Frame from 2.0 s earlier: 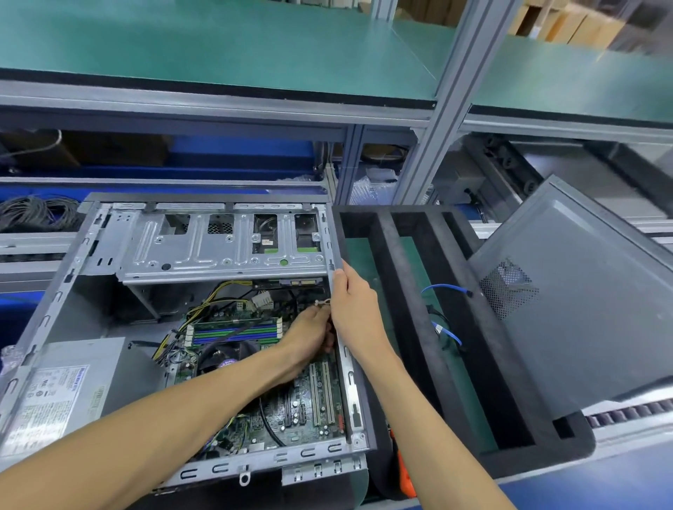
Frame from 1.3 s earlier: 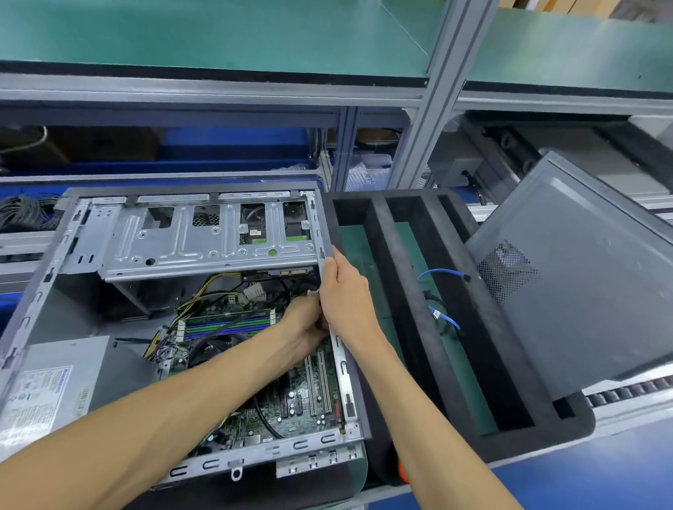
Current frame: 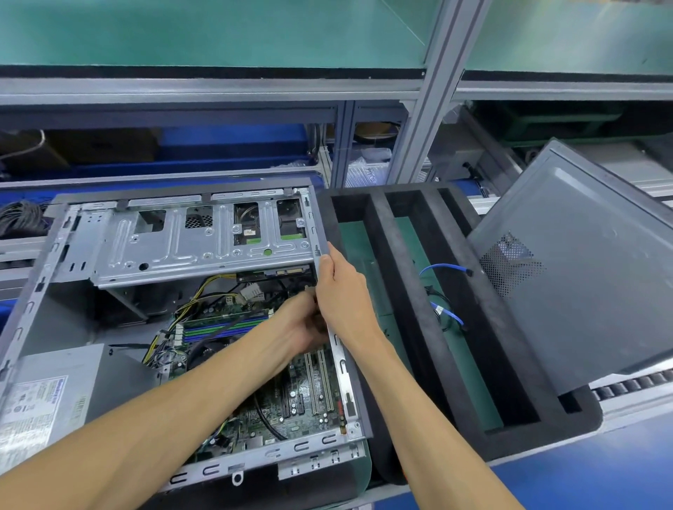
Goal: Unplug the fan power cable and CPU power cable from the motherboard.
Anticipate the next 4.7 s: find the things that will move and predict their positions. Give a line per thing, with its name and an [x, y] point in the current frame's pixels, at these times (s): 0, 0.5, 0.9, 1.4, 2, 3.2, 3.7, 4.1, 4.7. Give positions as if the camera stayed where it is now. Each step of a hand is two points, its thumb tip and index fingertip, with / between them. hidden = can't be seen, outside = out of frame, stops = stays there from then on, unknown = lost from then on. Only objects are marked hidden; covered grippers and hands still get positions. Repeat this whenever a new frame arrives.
black power cable: [258, 406] [257, 404] [254, 396] [252, 383] [256, 378] [250, 393] [292, 353] [248, 382] [282, 377]
left hand: [335, 295]/[335, 292] [319, 302]/[326, 312] [321, 303]/[325, 301] [294, 296]/[294, 305] [272, 326]/[269, 305] [245, 405]/[259, 382] [262, 315]/[292, 290] [239, 312]/[270, 291] [183, 350]/[189, 344]
right hand: [329, 255]/[329, 239] [328, 255]/[328, 239] [329, 254]/[328, 238] [326, 255]/[326, 239] [325, 255]/[320, 241] [325, 256]/[326, 241] [324, 257]/[303, 267] [232, 325]/[235, 317] [289, 317]/[284, 319]

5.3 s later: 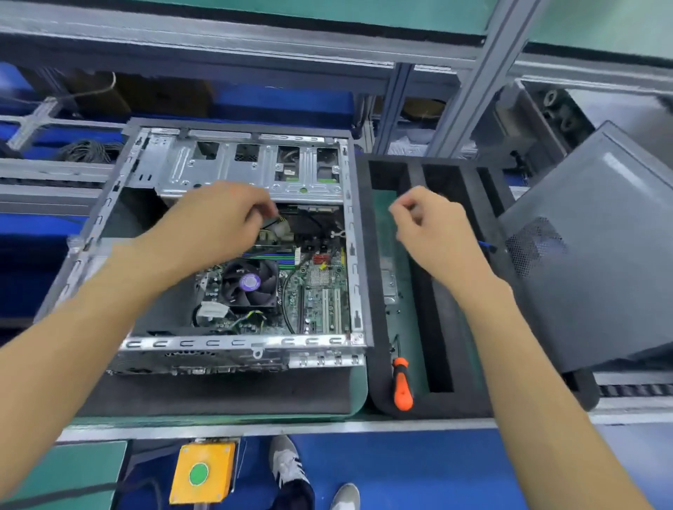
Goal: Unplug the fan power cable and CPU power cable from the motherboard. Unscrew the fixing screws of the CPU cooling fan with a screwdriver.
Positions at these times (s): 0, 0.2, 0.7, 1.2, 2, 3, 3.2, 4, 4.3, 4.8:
orange and black screwdriver: [401, 375] [401, 375] [415, 369] [538, 188] [287, 206] [292, 217] [290, 218] [277, 226] [291, 231] [271, 230]
left hand: [257, 209]/[277, 215] [362, 240]/[373, 245] [343, 262]/[358, 269] [249, 243]/[270, 243] [274, 303]/[275, 251] stops
right hand: [397, 206]/[392, 216] [416, 308]/[430, 313] [409, 362]/[429, 368] [534, 150]/[567, 141] [290, 196]/[301, 185] [291, 207]/[302, 194] [289, 208]/[300, 195] [287, 235]/[305, 217] [285, 216]/[319, 230] [268, 219]/[297, 203]

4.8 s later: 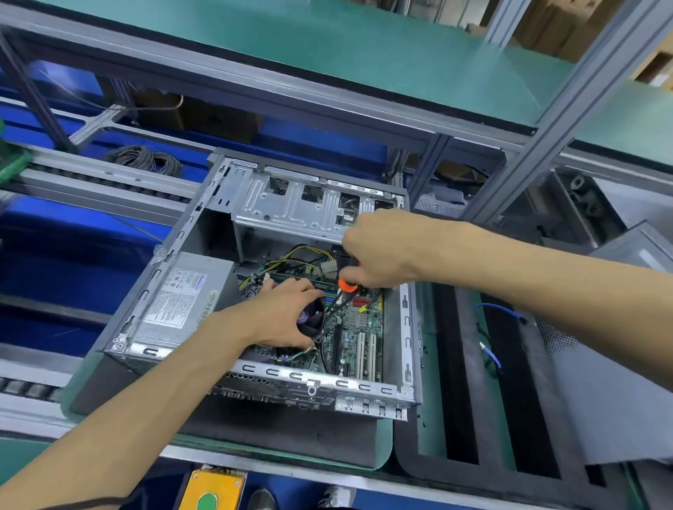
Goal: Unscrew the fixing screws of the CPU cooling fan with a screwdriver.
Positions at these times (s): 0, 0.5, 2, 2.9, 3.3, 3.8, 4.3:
orange and black screwdriver: [350, 277] [346, 279] [333, 259] [347, 244] [359, 260] [349, 260] [378, 252]
left hand: [318, 342]/[325, 285] [319, 343]/[325, 288] [353, 226]/[350, 237] [359, 230]/[365, 218] [398, 248]/[348, 231] [369, 166]/[373, 173] [386, 216]/[388, 193]
right hand: [340, 263]/[372, 254] [339, 279]/[365, 258] [382, 181]/[361, 170] [337, 257]/[348, 230] [344, 255]/[361, 217] [366, 206]/[347, 204] [388, 198]/[377, 191]

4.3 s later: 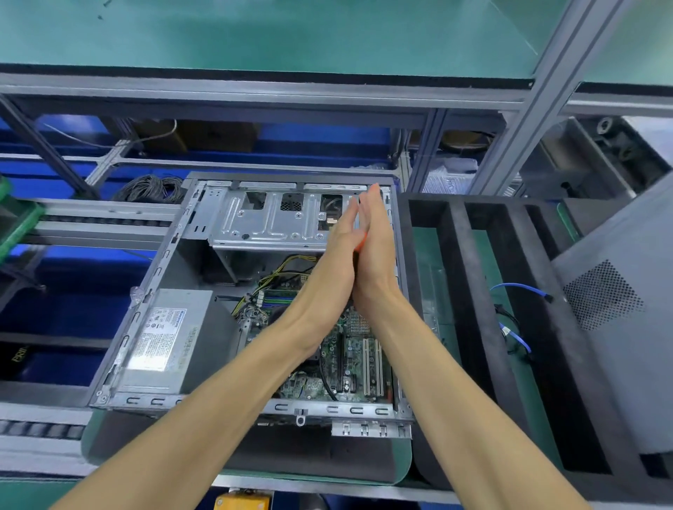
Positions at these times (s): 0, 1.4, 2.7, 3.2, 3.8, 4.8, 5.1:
orange and black screwdriver: [355, 258] [325, 266] [331, 269] [333, 275] [332, 270] [318, 283] [326, 295]
left hand: [352, 221]/[354, 192] [317, 265]/[343, 247] [370, 238]/[320, 234] [365, 248]/[327, 241] [351, 271]/[342, 255] [349, 239]/[306, 238] [350, 256]/[320, 257]
right hand: [356, 198]/[349, 190] [308, 281]/[318, 279] [317, 284]/[327, 277] [316, 289]/[321, 284] [317, 290]/[330, 284] [313, 298]/[307, 276] [311, 310]/[324, 300]

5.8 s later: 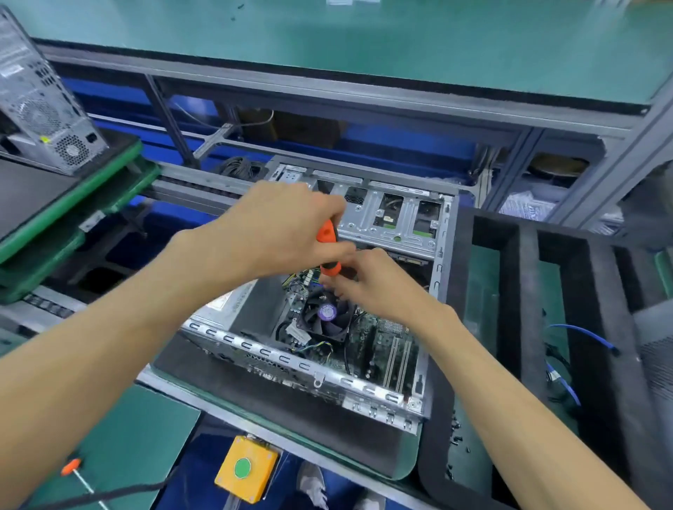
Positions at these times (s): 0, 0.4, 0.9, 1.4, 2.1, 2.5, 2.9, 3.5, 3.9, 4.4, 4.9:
orange and black screwdriver: [329, 252] [272, 272] [270, 272] [270, 271] [273, 277] [263, 279] [266, 276] [276, 269] [289, 275] [280, 270] [269, 262]
left hand: [360, 246]/[329, 227] [292, 247]/[253, 247] [287, 241]/[252, 242] [287, 239]/[252, 240] [287, 270]/[276, 253] [285, 243]/[235, 247] [260, 271]/[267, 258] [280, 265]/[263, 256] [282, 275]/[304, 261] [275, 271]/[295, 252] [269, 267]/[275, 247]
right hand: [323, 279]/[332, 290] [278, 291]/[278, 306] [267, 293]/[287, 312] [266, 293]/[280, 310] [275, 300]/[286, 312] [262, 305]/[270, 290] [282, 304]/[269, 276] [264, 294]/[265, 285] [262, 289]/[267, 296] [257, 282]/[265, 288] [257, 276]/[259, 273]

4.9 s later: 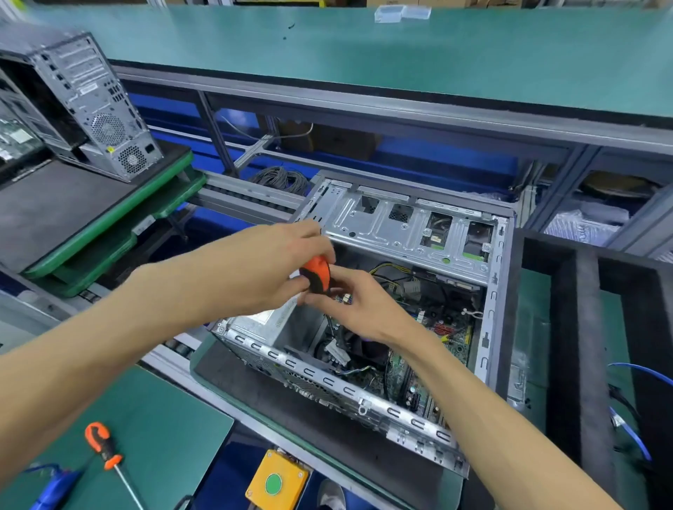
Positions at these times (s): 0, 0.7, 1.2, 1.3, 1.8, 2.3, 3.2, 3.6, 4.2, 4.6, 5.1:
orange and black screwdriver: [319, 280] [310, 284] [311, 292] [309, 292] [305, 293] [304, 293] [299, 287] [331, 229] [339, 247] [338, 252] [341, 257]
left hand: [321, 286]/[326, 265] [326, 281]/[291, 271] [313, 298]/[323, 273] [320, 288]/[303, 281] [319, 278]/[265, 271] [316, 279]/[277, 264] [308, 261]/[282, 253] [344, 216]/[339, 200] [355, 227]/[347, 216] [352, 237]/[353, 220] [351, 245]/[357, 233]
right hand: [305, 292]/[306, 289] [293, 301]/[291, 290] [295, 305]/[296, 298] [295, 310]/[295, 302] [296, 309]/[285, 290] [299, 310]/[287, 288] [304, 305]/[293, 297] [324, 248]/[319, 249] [329, 263]/[326, 257] [328, 268]/[327, 272] [326, 275]/[326, 277]

